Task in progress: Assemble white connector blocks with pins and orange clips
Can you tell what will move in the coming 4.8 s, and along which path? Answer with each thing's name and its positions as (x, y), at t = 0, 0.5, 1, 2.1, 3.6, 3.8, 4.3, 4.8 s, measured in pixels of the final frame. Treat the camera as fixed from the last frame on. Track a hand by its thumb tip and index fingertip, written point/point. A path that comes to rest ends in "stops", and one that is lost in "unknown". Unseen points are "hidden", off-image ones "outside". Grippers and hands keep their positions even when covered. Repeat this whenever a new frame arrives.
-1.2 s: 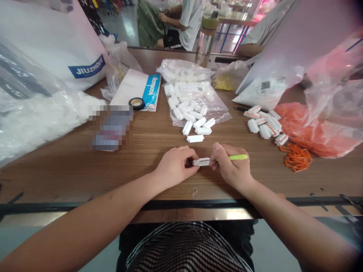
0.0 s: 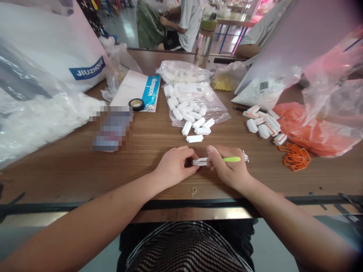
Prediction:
green-handled pick tool: (225, 159) (226, 158) (232, 156) (226, 155) (229, 153) (228, 154) (225, 165) (228, 158)
right hand: (210, 149)/(212, 167) (210, 149)/(211, 167) (216, 145)/(215, 164) (211, 145)/(212, 163) (214, 143)/(213, 161) (213, 143)/(213, 162) (210, 153)/(215, 169) (213, 148)/(214, 166)

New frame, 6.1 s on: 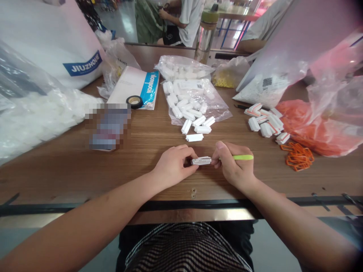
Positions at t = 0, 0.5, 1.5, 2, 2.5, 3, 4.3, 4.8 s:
green-handled pick tool: (235, 157) (233, 156) (229, 158) (236, 151) (234, 152) (232, 152) (229, 151) (238, 151)

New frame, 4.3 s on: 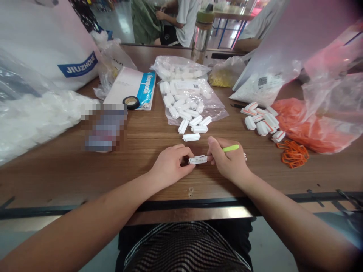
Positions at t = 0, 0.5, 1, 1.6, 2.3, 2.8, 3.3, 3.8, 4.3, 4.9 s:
green-handled pick tool: (225, 150) (233, 150) (230, 151) (227, 155) (233, 150) (224, 151) (233, 150) (233, 151) (227, 147) (230, 151)
right hand: (209, 140)/(211, 158) (216, 138)/(215, 159) (214, 140)/(213, 159) (212, 143)/(214, 162) (217, 138)/(215, 158) (210, 139)/(212, 158) (218, 138)/(216, 158) (217, 139)/(215, 158) (213, 136)/(213, 154) (215, 139)/(213, 157)

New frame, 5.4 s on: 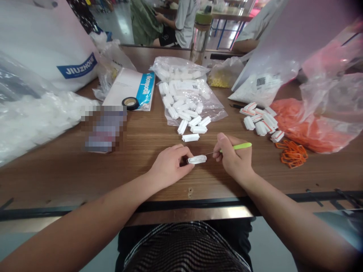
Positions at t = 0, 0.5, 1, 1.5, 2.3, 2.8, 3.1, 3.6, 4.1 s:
green-handled pick tool: (235, 147) (231, 148) (232, 148) (230, 148) (234, 147) (232, 147) (225, 147) (231, 148) (228, 147)
right hand: (220, 135)/(216, 154) (216, 136)/(214, 155) (217, 136)/(215, 155) (216, 136)/(214, 155) (219, 135)/(216, 154) (217, 135)/(216, 154) (212, 136)/(213, 153) stops

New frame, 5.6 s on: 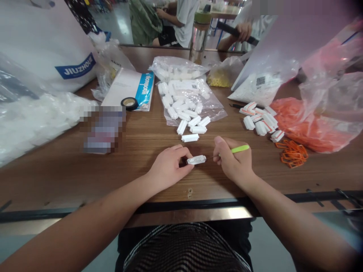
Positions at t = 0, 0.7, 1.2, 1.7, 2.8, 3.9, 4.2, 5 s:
green-handled pick tool: (233, 150) (229, 146) (226, 153) (233, 149) (230, 142) (228, 144) (230, 151) (229, 144)
left hand: (191, 164)/(191, 164) (190, 165)/(190, 164) (191, 165)/(191, 164) (190, 166)/(191, 165) (199, 162)/(197, 161) stops
right hand: (218, 138)/(217, 158) (215, 135)/(215, 154) (212, 143)/(215, 160) (219, 138)/(218, 157) (214, 131)/(215, 151) (213, 134)/(214, 154) (217, 139)/(215, 158) (216, 133)/(215, 152)

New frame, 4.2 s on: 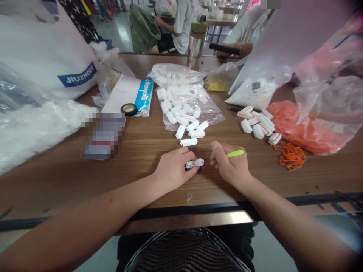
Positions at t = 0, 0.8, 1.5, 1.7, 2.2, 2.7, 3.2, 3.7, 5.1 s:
green-handled pick tool: (228, 155) (227, 148) (230, 150) (231, 149) (227, 148) (231, 155) (231, 150) (251, 134) (249, 157)
right hand: (214, 144)/(214, 162) (214, 137)/(213, 156) (218, 138)/(214, 158) (217, 137)/(214, 156) (214, 138)/(213, 156) (219, 141)/(216, 160) (217, 139)/(214, 159) (237, 123)/(232, 137) (297, 149)/(296, 150)

